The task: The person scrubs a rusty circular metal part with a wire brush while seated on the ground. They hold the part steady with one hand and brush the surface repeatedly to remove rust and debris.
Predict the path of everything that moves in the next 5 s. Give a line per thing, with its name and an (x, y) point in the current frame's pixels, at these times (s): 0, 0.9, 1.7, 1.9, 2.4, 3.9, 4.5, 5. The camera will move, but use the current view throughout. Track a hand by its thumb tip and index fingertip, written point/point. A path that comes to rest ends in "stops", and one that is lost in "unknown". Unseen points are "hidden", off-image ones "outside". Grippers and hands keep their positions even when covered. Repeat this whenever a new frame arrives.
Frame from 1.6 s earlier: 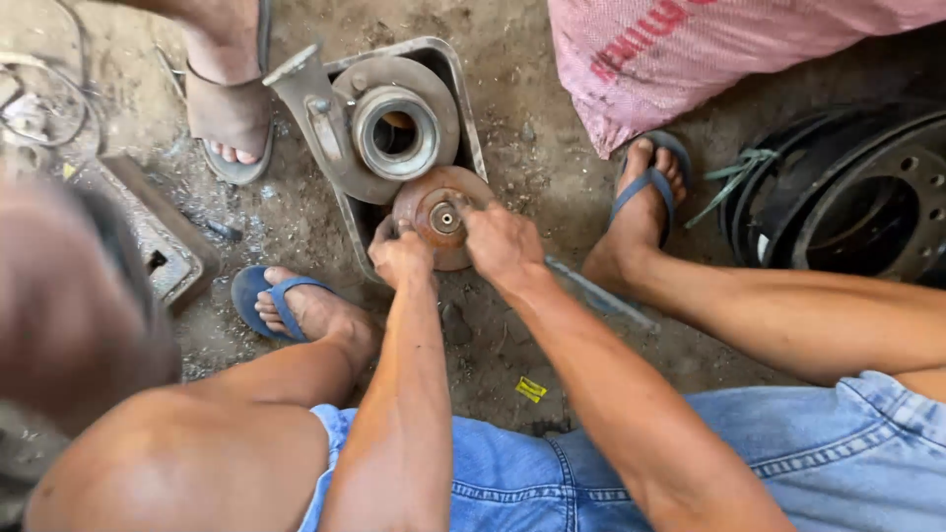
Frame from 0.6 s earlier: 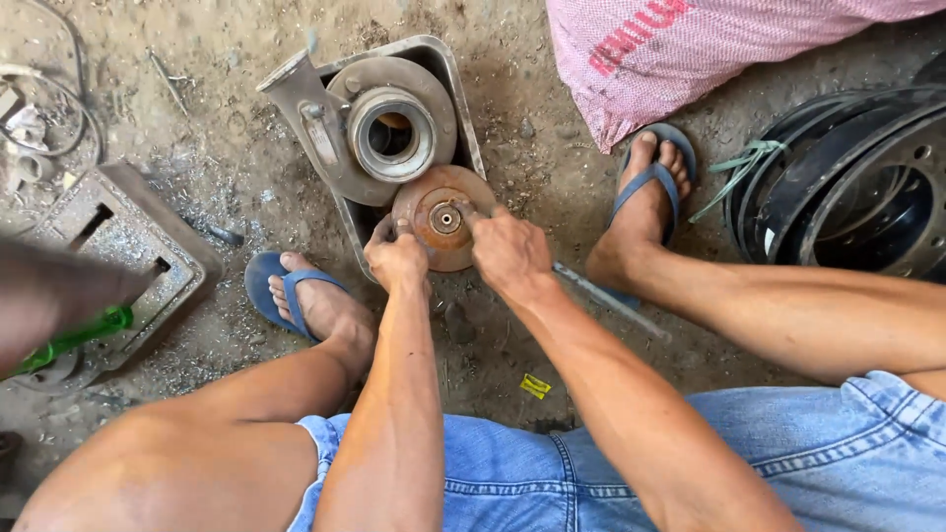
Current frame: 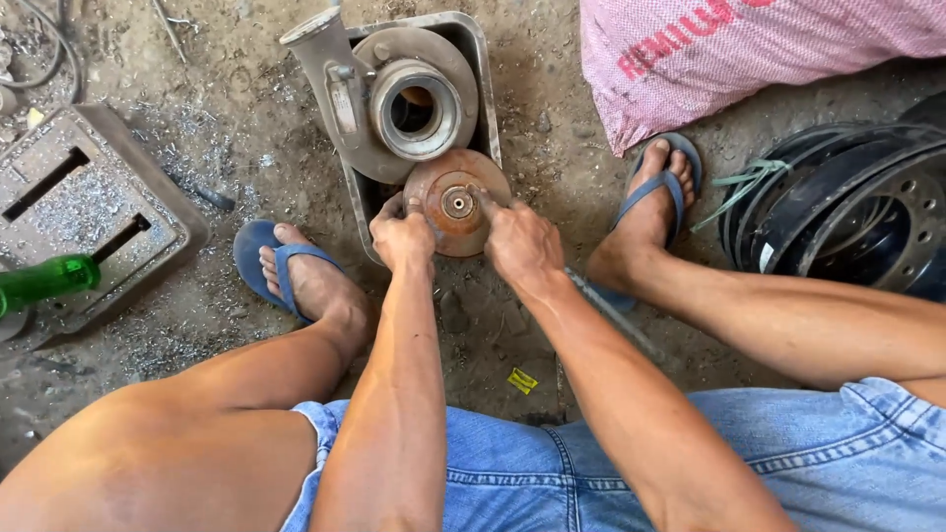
right hand: (499, 244)/(478, 206) (499, 234)/(480, 210) (489, 230)/(475, 215) (470, 235)/(463, 207) (459, 242)/(444, 220) (454, 242)/(442, 220) (497, 224)/(502, 207) (486, 221)/(483, 207)

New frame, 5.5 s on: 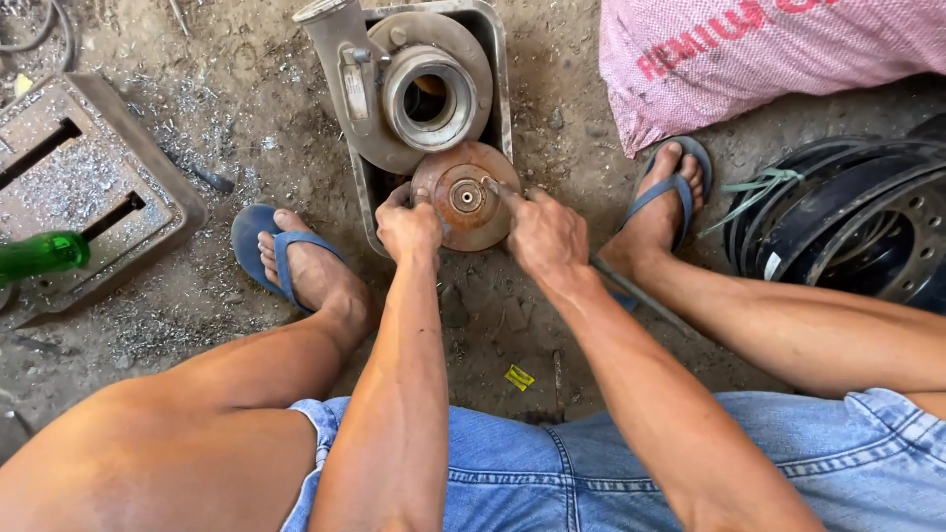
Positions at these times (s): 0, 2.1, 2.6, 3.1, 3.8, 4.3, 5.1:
long thin metal scraper rod: (596, 262) hidden (376, 186) (384, 222) (420, 247) stops
yellow wire brush: hidden outside outside outside (462, 177) (489, 183) (512, 173)
left hand: (424, 193)/(419, 187) (494, 155)/(522, 184) (391, 166)/(399, 179) (384, 194)/(389, 207) (430, 209)/(432, 222) stops
right hand: (516, 222)/(497, 194) (513, 148)/(509, 137) unknown

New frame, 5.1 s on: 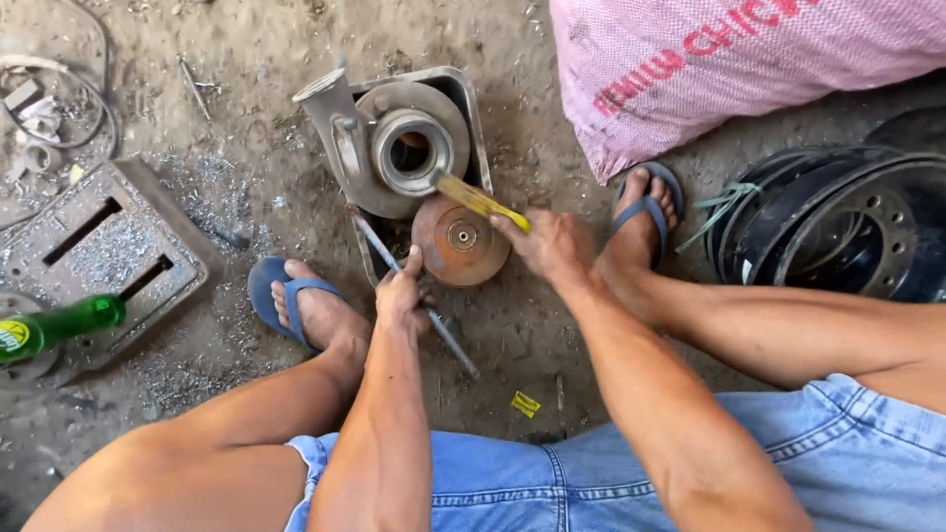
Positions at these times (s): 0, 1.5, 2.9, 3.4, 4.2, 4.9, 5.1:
long thin metal scraper rod: (414, 291) (405, 279) (407, 288) (405, 283) (410, 282) (406, 270) (401, 266)
yellow wire brush: (495, 210) (513, 205) (497, 214) (533, 140) (504, 157) (499, 227) (506, 154)
left hand: (418, 247)/(418, 261) (416, 241)/(415, 260) (417, 239)/(415, 255) (417, 239)/(417, 255) (419, 230)/(419, 242) stops
right hand: (491, 226)/(517, 249) (516, 226)/(540, 248) (501, 232)/(513, 254) (511, 181)/(506, 212) (504, 180)/(506, 208) (495, 242)/(504, 269) (511, 186)/(504, 211)

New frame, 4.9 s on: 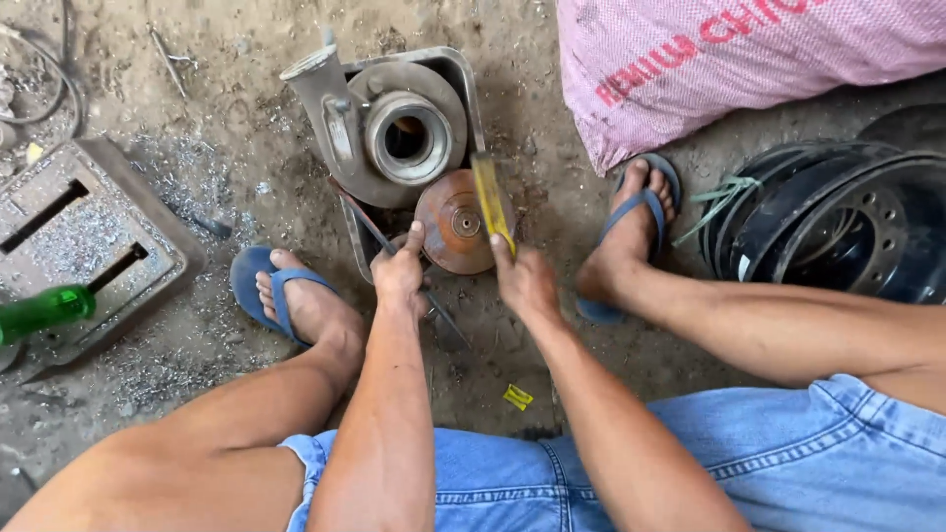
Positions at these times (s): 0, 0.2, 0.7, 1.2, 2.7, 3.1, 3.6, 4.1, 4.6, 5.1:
yellow wire brush: (495, 219) (506, 144) (502, 178) (492, 198) (496, 235) (476, 249) (482, 257) (525, 191) (545, 229) (547, 230)
right hand: (495, 235)/(501, 263) (513, 178)/(503, 203) (492, 199)/(484, 222) (491, 224)/(500, 242) (500, 249)/(506, 270) (484, 281)/(496, 303) (486, 272)/(514, 284) (529, 217)/(533, 245) (541, 244)/(530, 282) (542, 250)/(527, 294)

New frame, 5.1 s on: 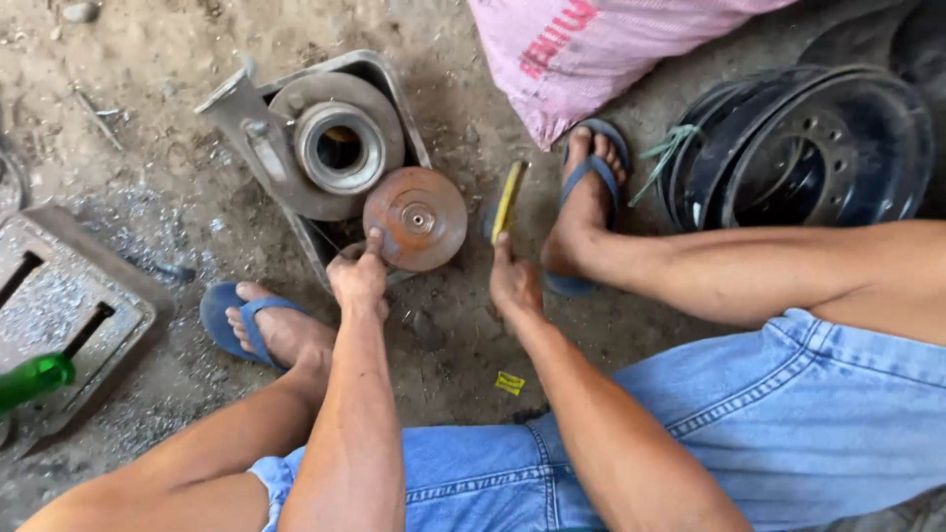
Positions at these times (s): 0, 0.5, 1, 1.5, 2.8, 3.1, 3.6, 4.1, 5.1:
long thin metal scraper rod: (356, 269) (361, 278) (367, 274) (372, 281) (369, 270) (364, 265) (362, 269) (364, 277) (359, 280)
yellow wire brush: (504, 214) (513, 221) (482, 246) (477, 174) (479, 233) (482, 153) (476, 180) (509, 187) (476, 216)
left hand: (382, 232)/(379, 243) (379, 249)/(387, 258) (384, 252)/(388, 262) (386, 252)/(387, 257) (378, 243)/(382, 249) (382, 240)/(383, 248) (376, 244)/(379, 250) (388, 248)/(378, 252) (371, 247)/(375, 260)
right hand: (501, 235)/(498, 281) (507, 241)/(494, 277) (483, 273)/(477, 315) (482, 201)/(479, 238) (488, 248)/(478, 287) (490, 192)/(480, 233) (483, 207)/(475, 249) (514, 220)/(504, 239) (495, 239)/(484, 237)

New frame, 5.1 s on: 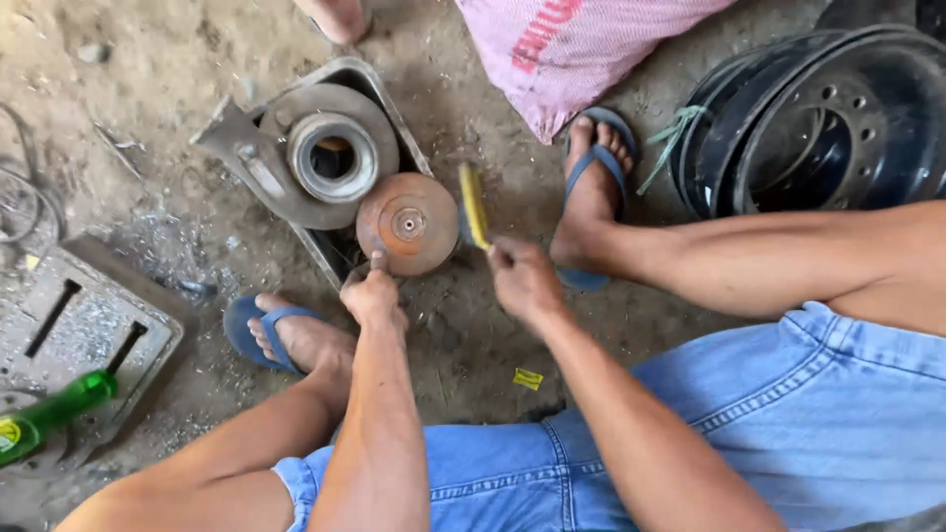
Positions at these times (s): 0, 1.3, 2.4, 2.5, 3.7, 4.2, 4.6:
long thin metal scraper rod: (368, 288) (371, 287) (384, 297) (383, 295) (397, 312) (385, 293) (366, 294)
yellow wire brush: (476, 219) (467, 176) (473, 173) (488, 209) (473, 201) (463, 192) (450, 158)
right hand: (497, 241)/(487, 238) (482, 216)/(472, 204) (493, 207)/(487, 199) (498, 230)/(491, 219) (481, 232)/(477, 230) (487, 249)/(475, 219) (473, 201)/(467, 179)

